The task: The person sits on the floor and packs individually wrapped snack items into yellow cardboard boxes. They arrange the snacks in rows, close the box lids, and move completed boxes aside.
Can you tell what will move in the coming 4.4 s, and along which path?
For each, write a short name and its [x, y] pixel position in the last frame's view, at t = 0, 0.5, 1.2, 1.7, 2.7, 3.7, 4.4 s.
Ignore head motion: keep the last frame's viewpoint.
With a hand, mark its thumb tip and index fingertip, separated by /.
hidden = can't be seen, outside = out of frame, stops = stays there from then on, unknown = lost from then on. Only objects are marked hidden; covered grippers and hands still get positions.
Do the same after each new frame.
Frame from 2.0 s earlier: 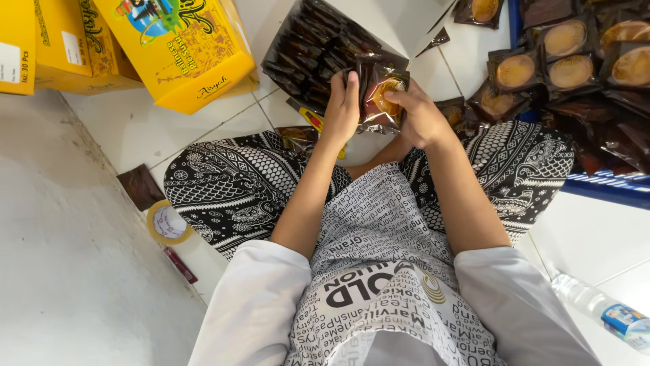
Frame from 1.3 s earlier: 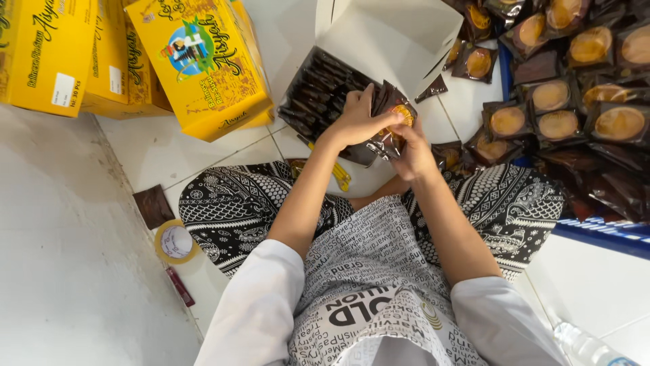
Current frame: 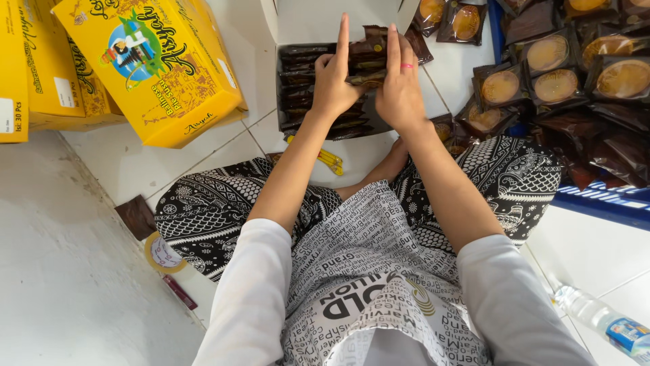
stack of wrapped pies: [368, 63] [349, 62] [366, 59] [367, 63] stops
left hand: [373, 80]/[346, 28] [353, 86]/[329, 28] [369, 71]/[347, 31] [369, 64]/[363, 38] [341, 89]/[345, 57] [365, 76]/[360, 46] [429, 46]/[441, 7]
right hand: [391, 88]/[396, 35] [365, 94]/[375, 36] [386, 79]/[393, 27] [383, 82]/[378, 44] [384, 92]/[402, 71] [389, 67]/[411, 39] [470, 38]/[470, 18]

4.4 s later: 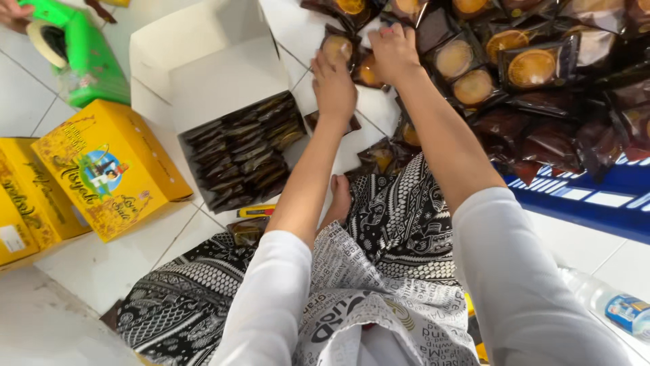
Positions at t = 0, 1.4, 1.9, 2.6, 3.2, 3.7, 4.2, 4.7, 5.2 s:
stack of wrapped pies: [337, 49] [264, 183] [262, 173] [299, 172] [292, 175] [294, 177] [295, 177] [283, 186] [277, 184]
left hand: [339, 82]/[338, 44] [266, 196]/[263, 181] [261, 187]/[256, 171] [266, 189]/[271, 171] [252, 192]/[256, 179] [252, 191]/[264, 177] [253, 191]/[268, 181] [294, 201]/[276, 180] [275, 198]/[259, 176]
right hand: [377, 62]/[371, 43] [397, 151]/[397, 127] [371, 125]/[383, 96] [320, 176]/[316, 149] [316, 180]/[312, 154] [315, 186]/[308, 158] [316, 188]/[312, 162] [297, 197]/[303, 157] [294, 201]/[305, 152]

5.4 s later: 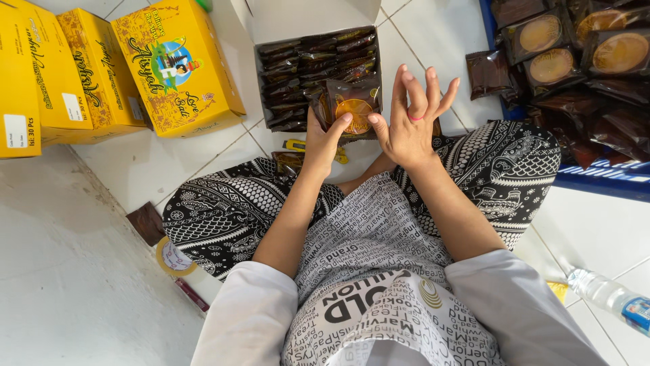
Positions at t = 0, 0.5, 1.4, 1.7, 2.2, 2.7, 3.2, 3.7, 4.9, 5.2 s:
yellow cardboard snack box: [316, 59] [316, 59] [316, 59] [316, 59] [316, 59] [316, 59] [316, 59] [316, 59] [316, 59] [322, 88]
stack of wrapped pies: [349, 110] [349, 109] [354, 107] [346, 103] [350, 119] [342, 118] [345, 112] [342, 117] [339, 97] [350, 95]
left hand: [348, 120]/[332, 100] [348, 119]/[329, 98] [331, 107]/[325, 100] [312, 106]/[309, 99] [342, 113]/[329, 103] [321, 109]/[309, 98] [328, 108]/[321, 102] [326, 113]/[332, 106] [353, 118]/[316, 64] [360, 113]/[327, 69]
right hand: [369, 123]/[401, 73] [369, 125]/[392, 74] [372, 107]/[372, 95] [386, 102]/[376, 92] [370, 121]/[364, 103] [364, 123]/[365, 113] [369, 120]/[368, 101] [365, 126]/[359, 107] [363, 112]/[357, 69] [375, 102]/[372, 59]

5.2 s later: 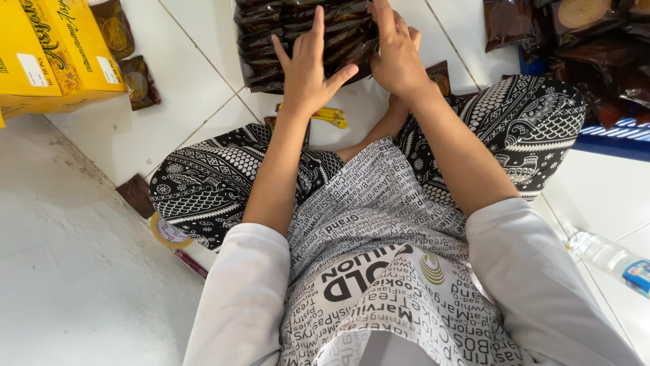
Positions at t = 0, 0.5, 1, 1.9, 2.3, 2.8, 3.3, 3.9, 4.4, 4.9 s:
yellow cardboard snack box: [310, 41] [301, 40] [307, 47] [299, 55] [314, 64] [318, 71] [316, 71] [305, 35] [326, 26] [317, 25]
stack of wrapped pies: [347, 49] [345, 69] [345, 69] [345, 69] [345, 69] [345, 69] [345, 69] [345, 69] hidden hidden
left hand: [359, 71]/[320, 18] [337, 41]/[334, 24] [318, 54]/[330, 59] [308, 48]/[319, 36] [329, 67]/[328, 50] [318, 68]/[316, 67] [340, 71]/[329, 44] outside [227, 63]/[248, 11] [309, 74]/[268, 22]
right hand: [377, 58]/[373, 3] [363, 41]/outside [383, 72]/[364, 61] [338, 73]/[346, 34] [349, 63]/[346, 28] [343, 71]/[359, 33] [343, 62]/[358, 25] outside [402, 14]/outside [330, 49]/outside

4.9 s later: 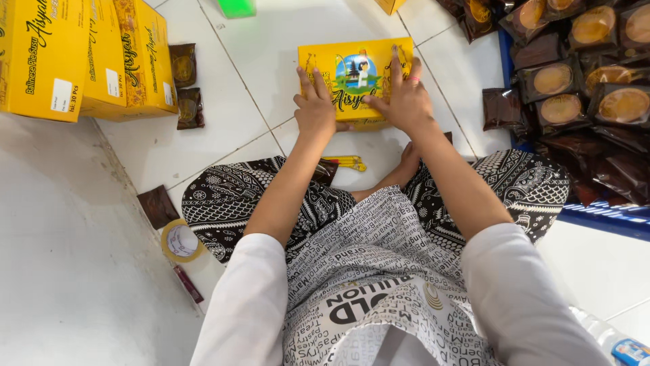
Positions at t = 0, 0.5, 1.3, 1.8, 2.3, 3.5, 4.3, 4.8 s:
yellow cardboard snack box: [356, 83] [354, 83] outside outside outside stops
pair of brown wrapped pies: [436, 142] [436, 142] [436, 142] [436, 142] [436, 142] [422, 139] [373, 80] [373, 80]
left hand: [338, 121]/[315, 76] [315, 95]/[299, 105] outside [376, 24]/[370, 10] [389, 80]/[388, 55] [377, 140]/[383, 130] [361, 106]/[349, 94] outside
right hand: [361, 104]/[398, 63] [390, 93]/[405, 75] outside outside [401, 69]/[404, 54] [427, 162]/[428, 124] [401, 59]/[412, 49] outside

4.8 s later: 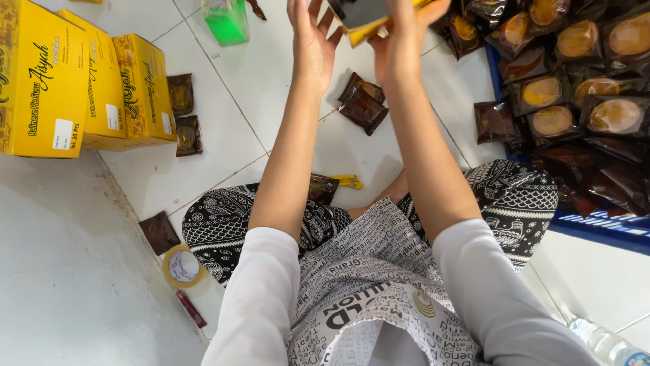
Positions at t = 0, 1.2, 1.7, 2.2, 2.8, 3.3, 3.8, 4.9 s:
pair of brown wrapped pies: [363, 103] [359, 121] [358, 133] [358, 133] [358, 133] [358, 133] [358, 133] hidden
yellow cardboard snack box: [378, 15] [324, 55] [313, 41] [313, 41] [313, 41] [313, 41] [313, 41] [311, 104]
heap of wrapped pies: [574, 81] [574, 81] [646, 66] [629, 56] [590, 74] [509, 87] [465, 114] [322, 162]
left hand: outside [310, 98]/[294, 91] [515, 102]/[508, 70] [640, 34]/outside [548, 55]/[533, 27] [457, 70]/[443, 57] [434, 96]/[412, 69] [287, 112]/[270, 104]
right hand: outside [356, 132]/[360, 112] outside [641, 35]/outside outside [500, 78]/[512, 61] [539, 62]/[593, 47] [330, 178]/[326, 131]

